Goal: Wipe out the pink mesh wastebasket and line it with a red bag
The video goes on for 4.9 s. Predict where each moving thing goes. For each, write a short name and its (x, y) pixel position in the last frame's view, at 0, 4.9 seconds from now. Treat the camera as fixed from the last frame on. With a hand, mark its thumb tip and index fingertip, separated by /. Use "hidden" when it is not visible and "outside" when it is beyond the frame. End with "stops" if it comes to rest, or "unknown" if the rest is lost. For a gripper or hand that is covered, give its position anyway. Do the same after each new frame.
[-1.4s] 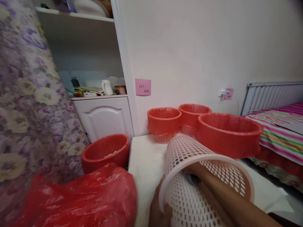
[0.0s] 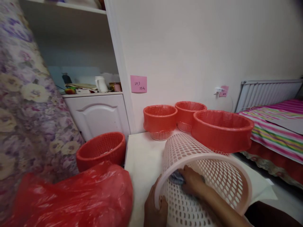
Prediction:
blue-grey cleaning cloth: (180, 178) (184, 186)
right hand: (187, 186)/(178, 174) (183, 195)/(174, 179)

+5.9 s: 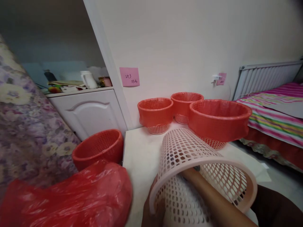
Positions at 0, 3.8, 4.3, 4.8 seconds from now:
pink mesh wastebasket: (194, 175) (195, 171) (200, 174) (202, 174)
blue-grey cleaning cloth: (192, 166) hidden hidden (198, 182)
left hand: (163, 195)/(158, 178) (164, 201)/(159, 183) (167, 202)/(162, 182) (172, 202)/(165, 181)

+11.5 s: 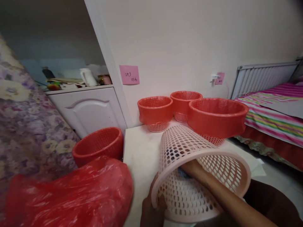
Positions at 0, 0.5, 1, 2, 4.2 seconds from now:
pink mesh wastebasket: (194, 169) (189, 169) (191, 165) (186, 157) (195, 164)
blue-grey cleaning cloth: (184, 171) (182, 164) (182, 219) (180, 153) (189, 158)
left hand: (163, 193)/(164, 188) (165, 197)/(166, 195) (161, 192)/(164, 194) (168, 183)/(167, 178) (165, 186)/(164, 178)
right hand: (181, 166)/(174, 158) (168, 157)/(164, 153) outside/(175, 214) (169, 153)/(169, 146) (178, 151)/(172, 144)

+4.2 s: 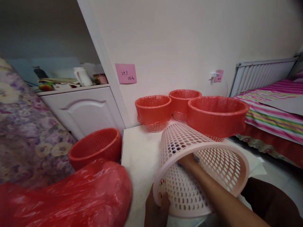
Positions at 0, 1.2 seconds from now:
left hand: (165, 190)/(164, 181) (162, 192)/(158, 177)

